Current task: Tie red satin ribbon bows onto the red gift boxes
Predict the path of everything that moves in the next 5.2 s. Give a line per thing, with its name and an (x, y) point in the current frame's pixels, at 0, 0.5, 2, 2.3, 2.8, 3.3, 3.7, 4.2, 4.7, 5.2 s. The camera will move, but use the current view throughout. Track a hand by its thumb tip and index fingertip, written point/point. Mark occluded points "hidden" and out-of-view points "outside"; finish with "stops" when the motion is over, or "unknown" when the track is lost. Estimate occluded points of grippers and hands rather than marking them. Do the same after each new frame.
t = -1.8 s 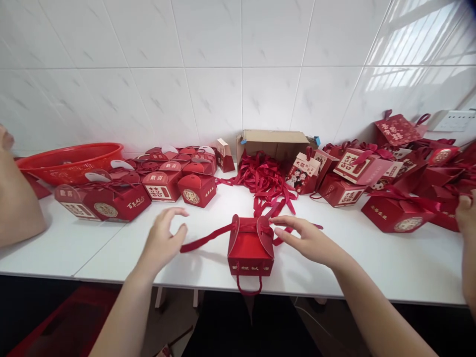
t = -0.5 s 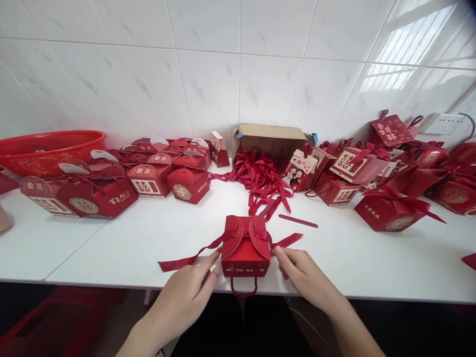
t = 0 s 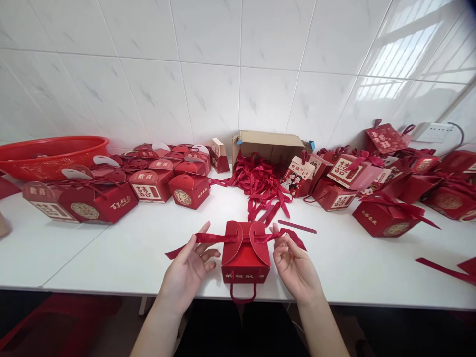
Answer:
red gift box with cord handle: (245, 255) (245, 254) (244, 270) (244, 270) (244, 270) (244, 270) (248, 259) (248, 262) (247, 257) (248, 256)
red satin ribbon: (245, 238) (245, 239) (244, 242) (247, 241) (240, 205) (242, 192) (247, 238) (246, 242) (247, 238) (247, 237)
left hand: (199, 235)/(207, 223) (184, 243)/(188, 233) (233, 154)/(233, 150) (244, 156)/(241, 153) (241, 175)/(236, 160) (227, 169)/(236, 155) (162, 237)/(164, 236) (237, 240)/(231, 239) (242, 239)/(228, 236) (243, 241)/(226, 245)
right hand: (284, 236)/(286, 227) (299, 243)/(303, 245) (295, 129)/(283, 143) (275, 135)/(272, 141) (259, 180)/(244, 183) (275, 177)/(255, 176) (337, 235)/(335, 239) (253, 256)/(247, 225) (262, 240)/(263, 217) (270, 237)/(280, 253)

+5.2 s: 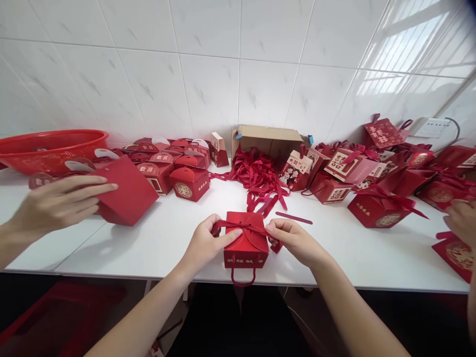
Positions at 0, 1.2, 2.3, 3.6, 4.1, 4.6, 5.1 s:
red gift box with cord handle: (245, 242) (249, 247) (241, 252) (242, 255) (240, 257) (240, 262) (240, 263)
red satin ribbon: (245, 226) (252, 221) (248, 217) (242, 224) (247, 226) (247, 233) (236, 238)
left hand: (241, 229)/(225, 233) (243, 219)/(238, 186) (262, 206)/(251, 221) (240, 224)/(233, 224) (241, 231)/(244, 228) (238, 233)/(244, 233) (225, 232)/(236, 233)
right hand: (267, 225)/(276, 240) (253, 226)/(247, 226) (238, 235)/(238, 238) (243, 231)/(240, 237) (250, 229)/(244, 233) (259, 236)/(253, 226) (262, 236)/(236, 233)

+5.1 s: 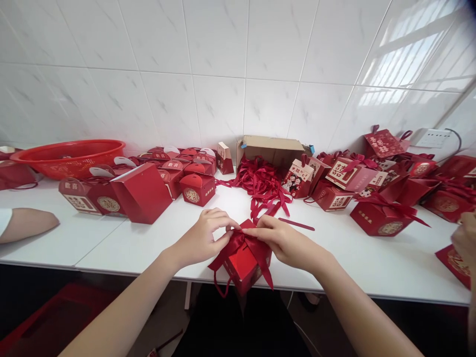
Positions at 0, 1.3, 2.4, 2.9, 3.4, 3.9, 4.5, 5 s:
red gift box with cord handle: (245, 260) (245, 260) (248, 260) (247, 261) (248, 260) (246, 261) (249, 261) (301, 249)
red satin ribbon: (241, 238) (244, 242) (253, 237) (253, 236) (256, 239) (254, 242) (253, 239) (308, 232)
left hand: (231, 232)/(242, 233) (235, 237)/(236, 239) (254, 232)/(236, 237) (253, 238)/(226, 235) (254, 238)/(250, 241) (255, 243)/(244, 249) (250, 229)/(238, 237) (262, 231)/(256, 216)
right hand: (265, 236)/(241, 233) (264, 242)/(238, 252) (267, 232)/(257, 243) (271, 227)/(275, 233) (264, 232)/(269, 238) (272, 231)/(278, 242) (287, 231)/(278, 232) (307, 258)/(345, 230)

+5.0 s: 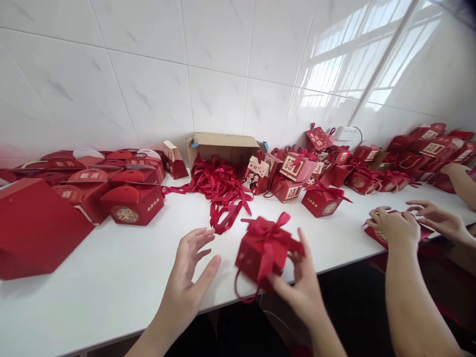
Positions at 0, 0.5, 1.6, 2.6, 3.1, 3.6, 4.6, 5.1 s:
red gift box with cord handle: (263, 254) (304, 203) stops
red satin ribbon: (268, 235) (306, 189) stops
tall tapered red gift box: (36, 228) (36, 228) (200, 263) (157, 174) (169, 176) stops
red satin ribbon: hidden hidden hidden hidden (177, 206) (165, 258) hidden hidden
bunch of red satin ribbons: hidden hidden hidden hidden (200, 204) (190, 260) (271, 239) (271, 239)
right hand: (269, 265)/(299, 226) (281, 247)/(286, 230) (172, 356)/(207, 250) (177, 183)/(180, 173) (175, 225)/(182, 212) (209, 306)/(193, 290) (231, 314)/(213, 292) unknown

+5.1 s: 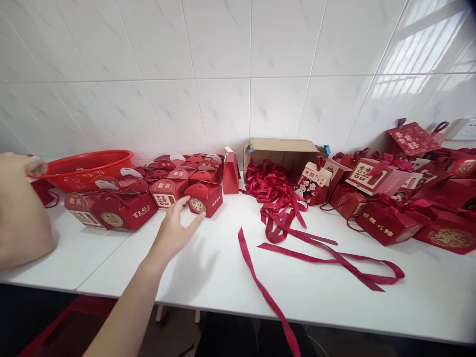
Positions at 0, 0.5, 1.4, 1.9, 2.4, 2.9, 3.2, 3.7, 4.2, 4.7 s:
small red gift box with gold emblem: (204, 198) (222, 225) (255, 286) (253, 288) (248, 281) (251, 280) (250, 279) (251, 278) (256, 282) (258, 284)
red satin ribbon: hidden (385, 314) (281, 285) (274, 281) (294, 285) (279, 281) (250, 267) (247, 273) (244, 269) (251, 262)
left hand: (204, 217)/(193, 202) (215, 230)/(213, 208) (254, 276)/(263, 271) (243, 254)/(252, 254) (240, 272)/(242, 253) (227, 259)/(229, 252) (227, 258)/(229, 252) (226, 262)/(228, 252) (229, 269)/(227, 250) (228, 254)/(231, 260)

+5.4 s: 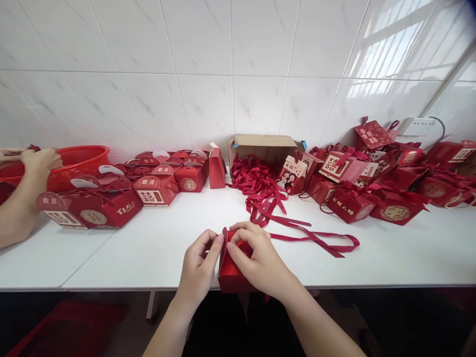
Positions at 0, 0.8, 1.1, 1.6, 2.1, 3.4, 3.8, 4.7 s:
red satin ribbon: (228, 240) (226, 241) (237, 242) (241, 246) (240, 249) (238, 247) stops
left hand: (224, 236)/(218, 254) (184, 246)/(180, 255) (201, 244)/(197, 242) (221, 243)/(218, 253) (207, 259)/(206, 266) (199, 260)/(187, 271) (212, 272)/(217, 266) (200, 245)/(209, 253)
right hand: (229, 246)/(230, 255) (263, 238)/(259, 241) (262, 249)/(261, 237) (258, 248)/(264, 253) (276, 255)/(275, 248) (302, 249)/(289, 246) (271, 274)/(259, 261) (274, 241)/(272, 246)

